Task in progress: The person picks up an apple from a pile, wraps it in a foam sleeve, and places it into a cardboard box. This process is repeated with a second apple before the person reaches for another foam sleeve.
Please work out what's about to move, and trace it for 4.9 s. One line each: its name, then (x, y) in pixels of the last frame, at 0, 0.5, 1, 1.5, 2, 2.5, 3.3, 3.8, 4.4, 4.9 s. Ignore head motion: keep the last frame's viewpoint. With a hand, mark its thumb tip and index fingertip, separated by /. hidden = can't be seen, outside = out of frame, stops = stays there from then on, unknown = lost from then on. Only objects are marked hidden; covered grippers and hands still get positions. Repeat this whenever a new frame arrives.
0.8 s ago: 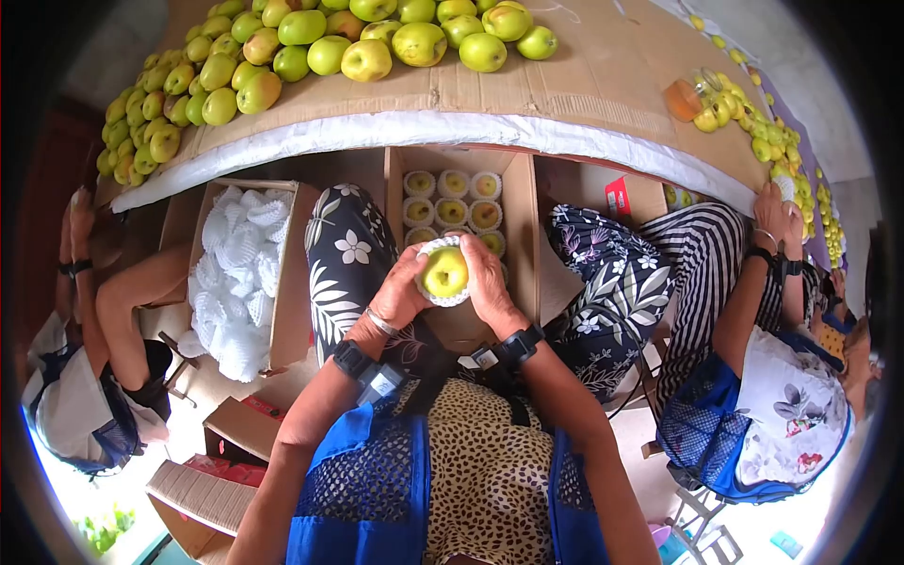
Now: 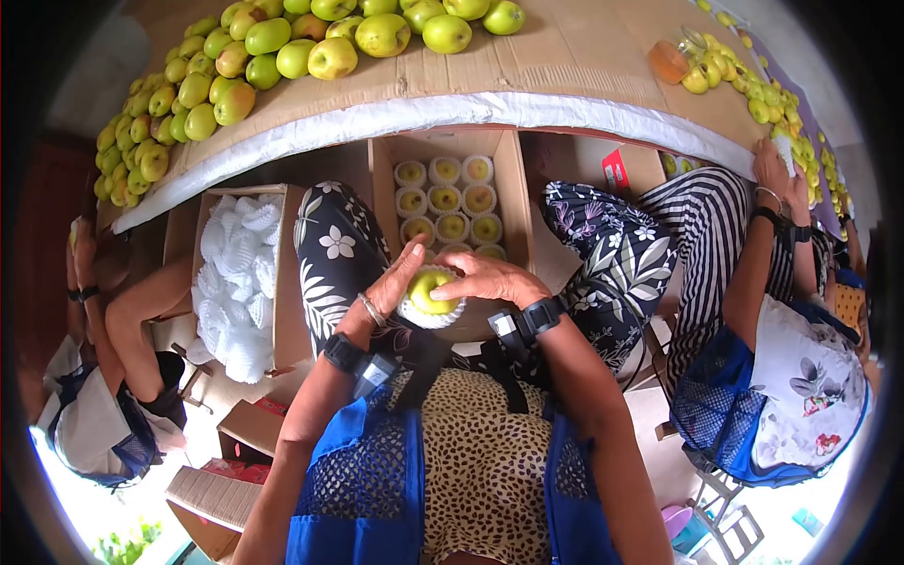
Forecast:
yellow-green apple in a white foam sleeve: (432, 294) (429, 246) (442, 283) (414, 272) (432, 290) (425, 298) (427, 303) (417, 299) stops
left hand: (417, 247)/(427, 239) (430, 257)/(424, 220) (449, 289)/(447, 245) (422, 262)/(398, 203) (281, 242)/(263, 208) (276, 240)/(266, 216) (285, 237)/(279, 212) (269, 231)/(258, 208) (224, 365)/(220, 361) (248, 376)/(222, 378)
right hand: (440, 298)/(429, 270) (439, 249)/(441, 238) (459, 297)/(433, 231) (431, 283)/(414, 230) (431, 278)/(436, 278) (427, 296)/(433, 291) (436, 311)/(440, 299) (447, 233)/(448, 228) (558, 210)/(554, 199) (550, 204)/(548, 194)

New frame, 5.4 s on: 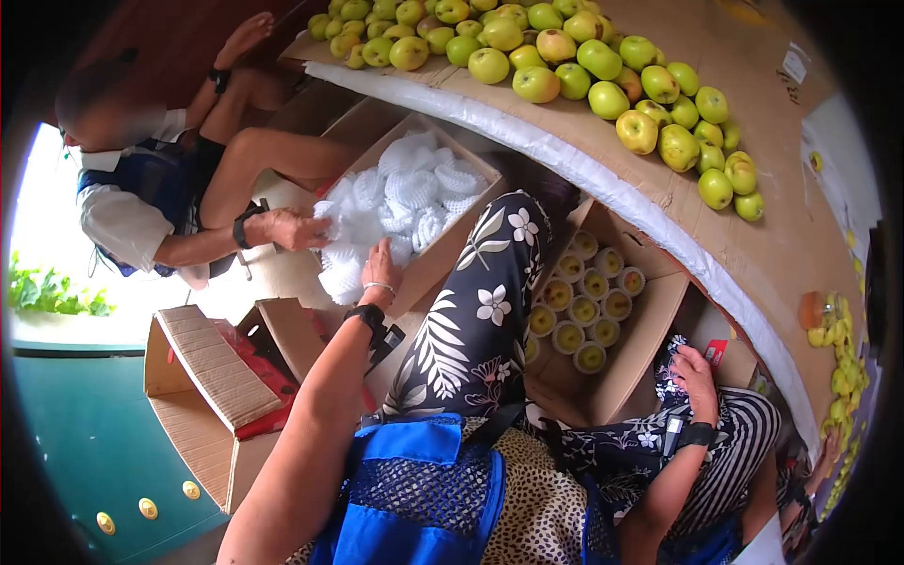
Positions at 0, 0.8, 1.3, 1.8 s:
empty white foam net sleeve: hidden hidden (391, 190) (509, 240)
left hand: (396, 266)/(389, 244) (401, 211)/(410, 196) (402, 195)/(395, 185) (486, 234)/(485, 213)
right hand: (677, 358)/(677, 349) (672, 358)/(672, 349) (670, 357)/(670, 350) (647, 338)/(648, 314)

